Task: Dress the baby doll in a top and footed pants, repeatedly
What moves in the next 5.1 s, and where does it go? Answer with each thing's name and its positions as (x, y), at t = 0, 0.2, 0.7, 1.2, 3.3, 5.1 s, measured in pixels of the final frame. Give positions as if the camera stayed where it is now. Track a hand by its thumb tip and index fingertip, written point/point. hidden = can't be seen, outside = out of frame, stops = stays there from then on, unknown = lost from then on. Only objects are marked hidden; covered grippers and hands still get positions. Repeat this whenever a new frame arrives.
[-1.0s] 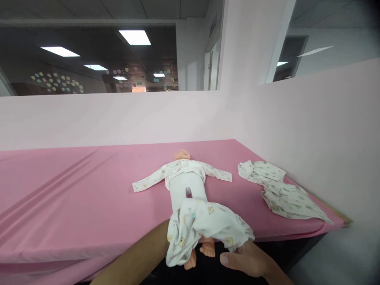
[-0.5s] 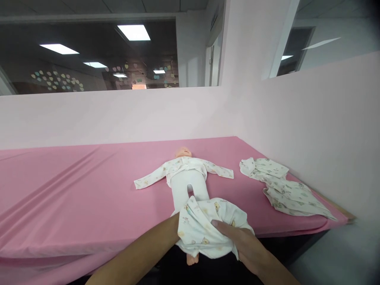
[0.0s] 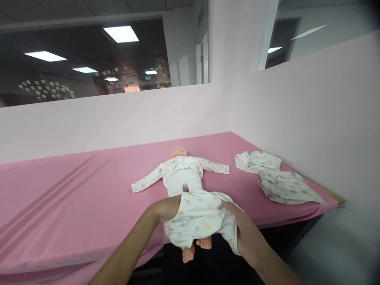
white patterned baby pants: (201, 218) (197, 223) (195, 228) (195, 232) (223, 231) (224, 220)
left hand: (198, 212)/(197, 215) (186, 198)/(187, 205) (188, 198)/(190, 203) (191, 192)/(204, 196) (215, 208)/(224, 208) (217, 219)/(212, 226)
right hand: (221, 201)/(213, 199) (209, 206)/(199, 202) (193, 207)/(189, 211) (197, 212)/(193, 213) (232, 216)/(225, 213) unknown

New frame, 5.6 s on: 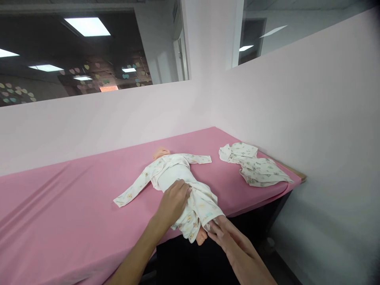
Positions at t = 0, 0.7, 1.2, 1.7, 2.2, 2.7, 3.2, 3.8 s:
white patterned baby pants: (198, 209) (190, 198) (192, 200) (189, 198) (188, 206) (191, 206) (186, 206) (181, 207)
baby doll in white top: (175, 176) (174, 176) (164, 176) stops
left hand: (189, 189)/(188, 197) (206, 218)/(208, 219) (200, 221)/(207, 219) (205, 217)/(207, 215) (166, 210)/(166, 202) (172, 219)/(174, 215) (164, 197)/(165, 203) (161, 199)/(162, 200)
right hand: (218, 228)/(206, 219) (213, 220)/(207, 211) (225, 224)/(225, 213) (216, 211)/(219, 215) (218, 192)/(212, 186) (196, 185)/(195, 185) (198, 186)/(201, 188) (169, 180)/(169, 183)

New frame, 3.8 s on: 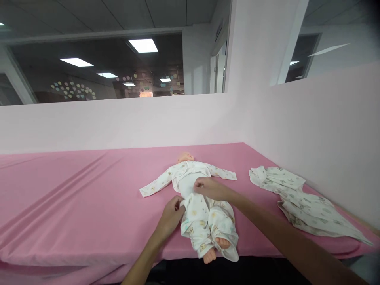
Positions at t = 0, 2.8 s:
white patterned baby pants: (209, 223) (195, 220)
right hand: (197, 189)/(197, 192) (179, 207)/(181, 209)

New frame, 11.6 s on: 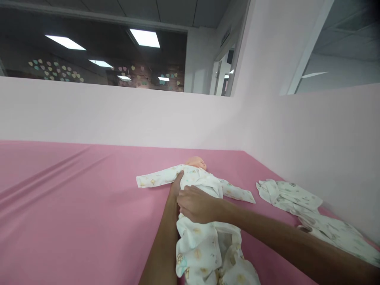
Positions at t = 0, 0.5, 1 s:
white patterned baby pants: (211, 249) (208, 240) (209, 239)
right hand: (183, 207)/(187, 211) (187, 184)/(188, 187) (217, 196)/(217, 198)

